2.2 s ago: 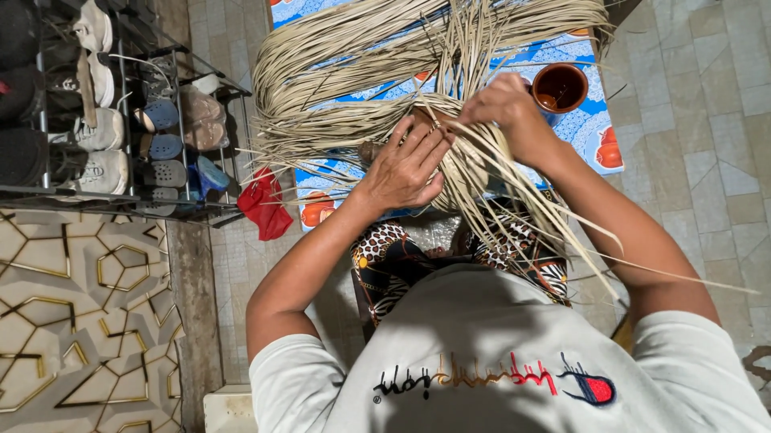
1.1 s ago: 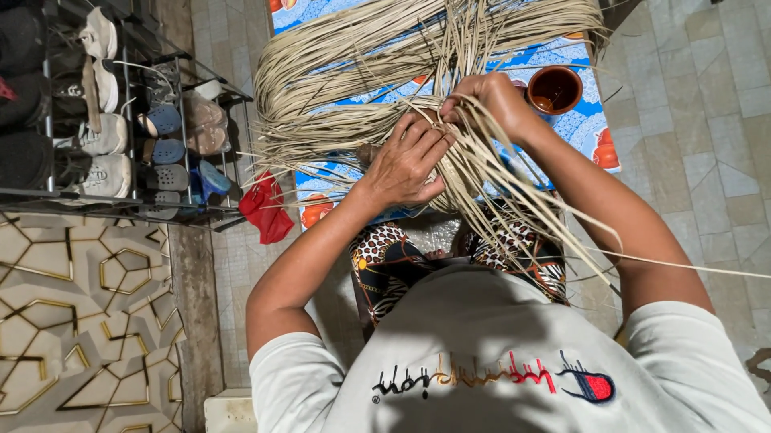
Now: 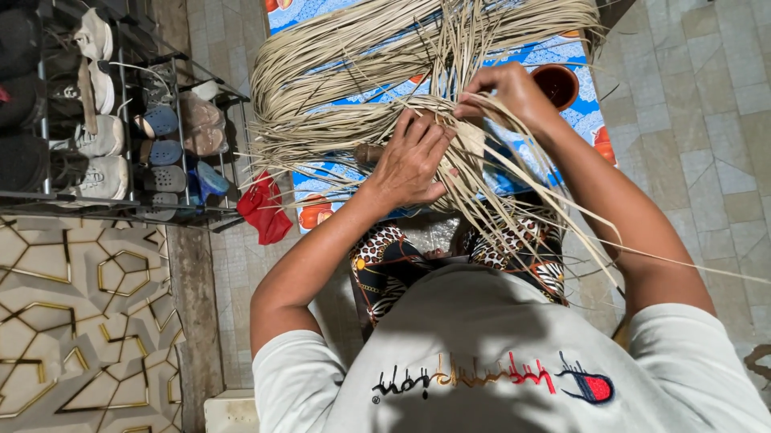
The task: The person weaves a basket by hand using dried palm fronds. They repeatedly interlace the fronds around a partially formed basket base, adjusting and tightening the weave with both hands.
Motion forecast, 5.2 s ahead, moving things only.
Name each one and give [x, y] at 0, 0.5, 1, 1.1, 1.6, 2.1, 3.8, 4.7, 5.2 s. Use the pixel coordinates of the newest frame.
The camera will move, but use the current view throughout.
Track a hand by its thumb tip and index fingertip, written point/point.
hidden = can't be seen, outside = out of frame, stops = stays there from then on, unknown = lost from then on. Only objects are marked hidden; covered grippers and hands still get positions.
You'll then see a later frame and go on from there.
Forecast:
partly woven palm frond basket: [448, 161] [451, 163] [449, 162] [451, 161] [452, 157] [443, 152] [447, 150] [451, 144] [452, 146]
left hand: [450, 172]/[449, 129] [458, 176]/[449, 143] [442, 133]/[441, 88] [435, 91]/[428, 64] [370, 52]/[368, 45] [515, 200]/[505, 152] [442, 151]/[439, 156] [438, 118]/[436, 125] [439, 116]/[437, 127]
right hand: [454, 111]/[464, 105] [474, 144]/[482, 147] [526, 253]/[503, 283] [549, 275]/[535, 294] [667, 200]/[664, 201] [471, 115]/[476, 125] [350, 38]/[311, 47] [473, 138]/[464, 121] [463, 140]/[465, 120]

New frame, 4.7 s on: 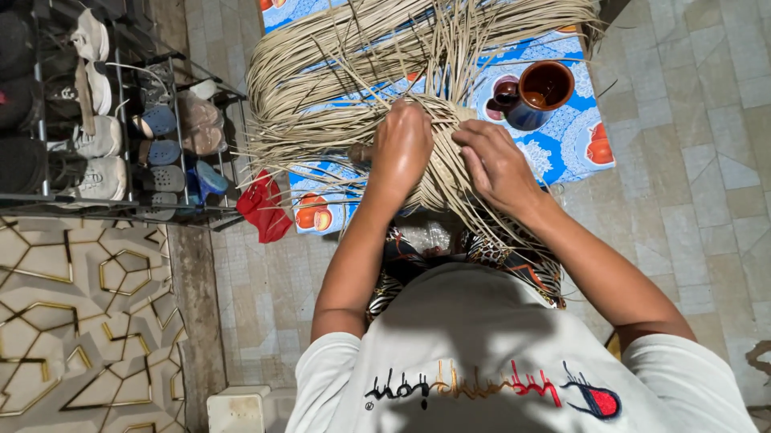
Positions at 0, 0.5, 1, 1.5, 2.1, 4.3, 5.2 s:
left hand: [425, 128]/[424, 135] [426, 128]/[424, 138] [402, 148]/[395, 139] [396, 149]/[393, 158] [400, 147]/[401, 179] stops
right hand: [460, 149]/[451, 132] [451, 150]/[452, 131] [451, 152]/[450, 132] [441, 159]/[437, 133] [435, 178]/[430, 149] unknown

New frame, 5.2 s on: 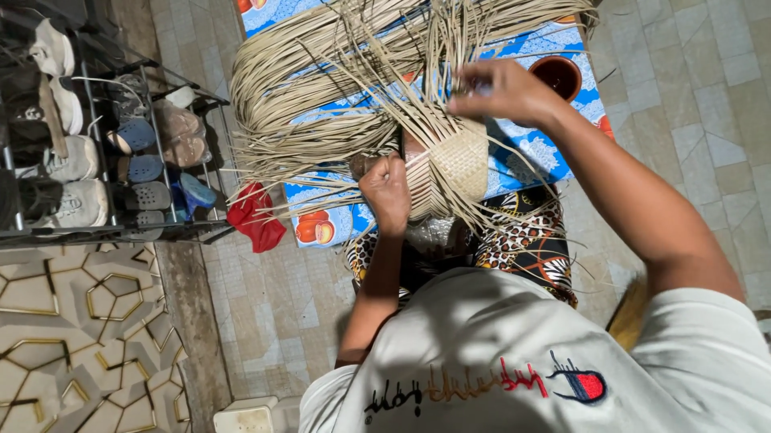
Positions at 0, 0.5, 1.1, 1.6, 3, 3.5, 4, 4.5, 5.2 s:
right hand: [449, 107]/[451, 76] [454, 132]/[460, 107] [469, 131]/[464, 107] [449, 152]/[462, 111] [470, 140]/[460, 115] [463, 134]/[461, 112] [459, 140]/[462, 112] stops

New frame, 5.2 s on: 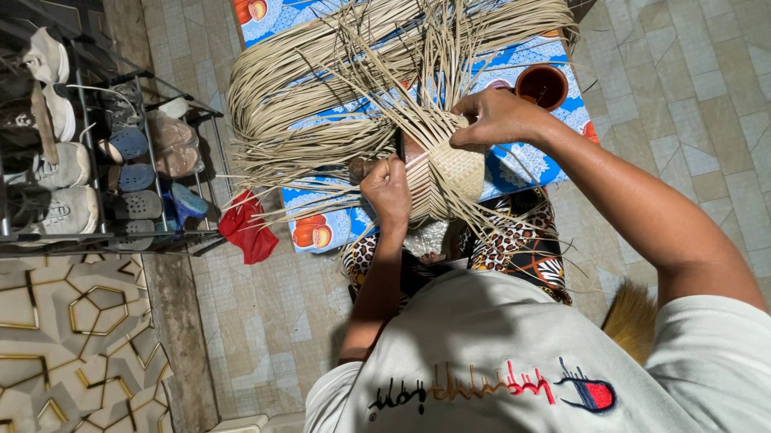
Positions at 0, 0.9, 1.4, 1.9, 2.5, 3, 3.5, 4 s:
right hand: [450, 141]/[457, 119] [472, 130]/[458, 117] [472, 132]/[457, 115] [474, 133]/[457, 116] [455, 138]/[458, 117] [449, 143]/[456, 115] [448, 144]/[448, 109] [449, 146]/[444, 93]

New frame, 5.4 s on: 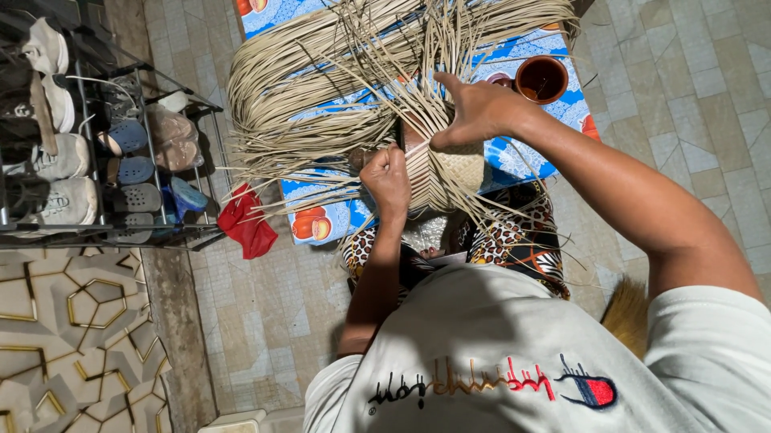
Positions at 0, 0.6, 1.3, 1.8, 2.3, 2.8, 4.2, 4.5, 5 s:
partly woven palm frond basket: [443, 158] [441, 158] [436, 160] [434, 159] [430, 158] [431, 157] [425, 152] stops
left hand: [395, 151]/[393, 179] [396, 153]/[396, 180] [389, 154]/[392, 181] [389, 152]/[392, 179] [385, 150]/[389, 175] [386, 151]/[390, 176] [379, 147]/[383, 170] stops
right hand: [434, 148]/[436, 77] [452, 155]/[435, 85] [436, 155]/[418, 158] [509, 193]/[494, 200] [460, 126]/[440, 89] [451, 122]/[442, 66] [453, 120]/[444, 99] [446, 115]/[442, 110] [396, 76]/[423, 83]

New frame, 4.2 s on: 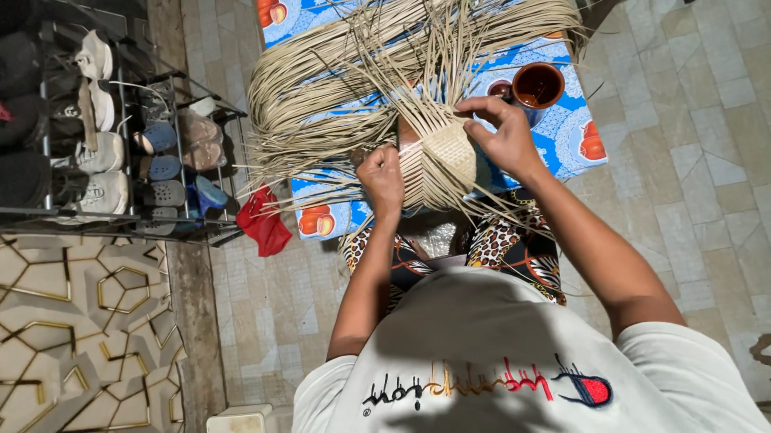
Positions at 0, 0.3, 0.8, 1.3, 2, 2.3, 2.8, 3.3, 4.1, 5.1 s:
right hand: [465, 126]/[455, 105] [458, 120]/[454, 115] [411, 83]/[436, 90] [369, 67]/[390, 67] [510, 132]/[525, 161] [571, 262]/[579, 255] [502, 114]/[500, 101] [516, 225]/[479, 234] [725, 30]/[691, 11] [472, 106]/[468, 103]

